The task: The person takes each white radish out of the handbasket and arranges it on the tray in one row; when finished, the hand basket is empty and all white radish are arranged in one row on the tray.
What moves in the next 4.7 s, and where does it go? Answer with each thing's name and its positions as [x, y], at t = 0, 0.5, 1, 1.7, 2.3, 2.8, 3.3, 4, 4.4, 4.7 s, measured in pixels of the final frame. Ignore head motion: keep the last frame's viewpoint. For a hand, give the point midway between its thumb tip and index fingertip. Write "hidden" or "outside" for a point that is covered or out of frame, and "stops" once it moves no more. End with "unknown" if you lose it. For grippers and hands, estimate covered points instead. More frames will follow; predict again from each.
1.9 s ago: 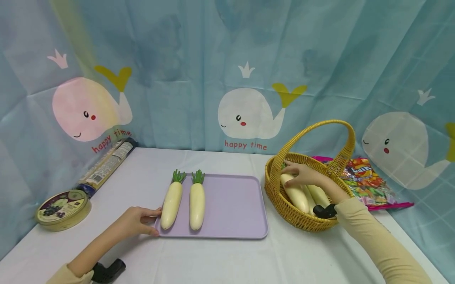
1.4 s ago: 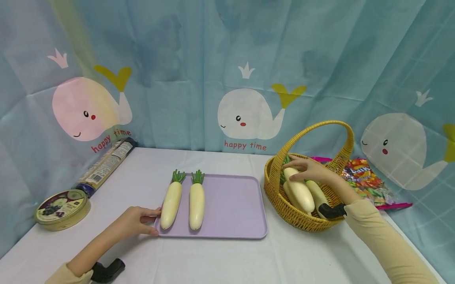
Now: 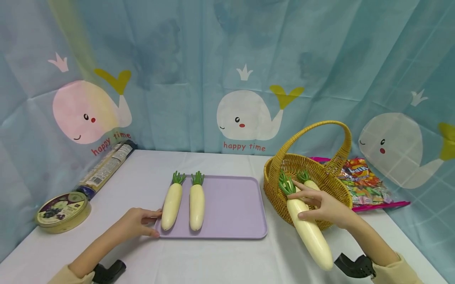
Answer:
white radish with green top: [308, 230] [294, 238] [269, 222] [233, 206] [221, 204] [220, 205] [219, 206] [214, 206] stops
right hand: [290, 208] [275, 215] [253, 203] [221, 188] [209, 189] [207, 190] [206, 191] [207, 190] [217, 191] [237, 193]

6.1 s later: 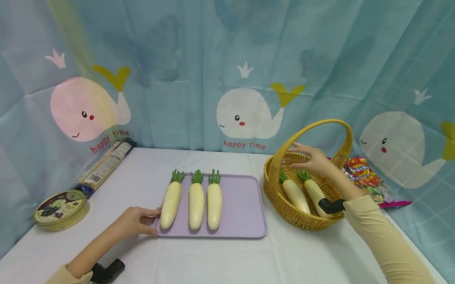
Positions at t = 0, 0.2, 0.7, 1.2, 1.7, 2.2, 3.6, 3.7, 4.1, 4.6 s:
white radish with green top: [295, 196] [295, 196] [295, 196] [296, 196] [296, 196] [296, 195] [305, 191] [305, 192] [310, 203] [312, 224]
right hand: [286, 159] [282, 163] [280, 180] [280, 187] [281, 191] [281, 188] [292, 175] [292, 177] [296, 184] [295, 203]

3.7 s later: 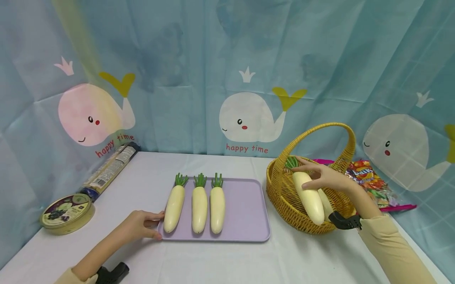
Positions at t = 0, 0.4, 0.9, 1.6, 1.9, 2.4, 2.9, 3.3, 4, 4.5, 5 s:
white radish with green top: [308, 195] [313, 206] [315, 227] [293, 239] [275, 229] [252, 214] [243, 209] [238, 210] stops
right hand: [294, 180] [299, 187] [298, 206] [274, 219] [258, 211] [238, 197] [229, 193] stops

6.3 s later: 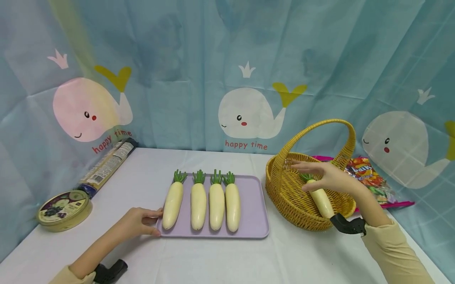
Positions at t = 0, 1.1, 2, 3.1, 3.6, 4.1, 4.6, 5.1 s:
white radish with green top: [320, 198] [320, 198] [320, 197] [308, 184] [310, 190] [309, 205] [309, 220] [315, 237]
right hand: [293, 178] [298, 170] [302, 188] [298, 169] [298, 173] [296, 186] [294, 199] [296, 212]

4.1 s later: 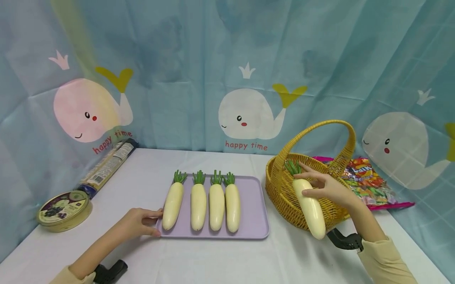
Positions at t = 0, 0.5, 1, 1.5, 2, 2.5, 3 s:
white radish with green top: [309, 206] [309, 220] [315, 237] [287, 239] [264, 221] [254, 216] [250, 209]
right hand: [296, 186] [294, 199] [296, 213] [268, 217] [249, 202] [241, 198] [238, 193]

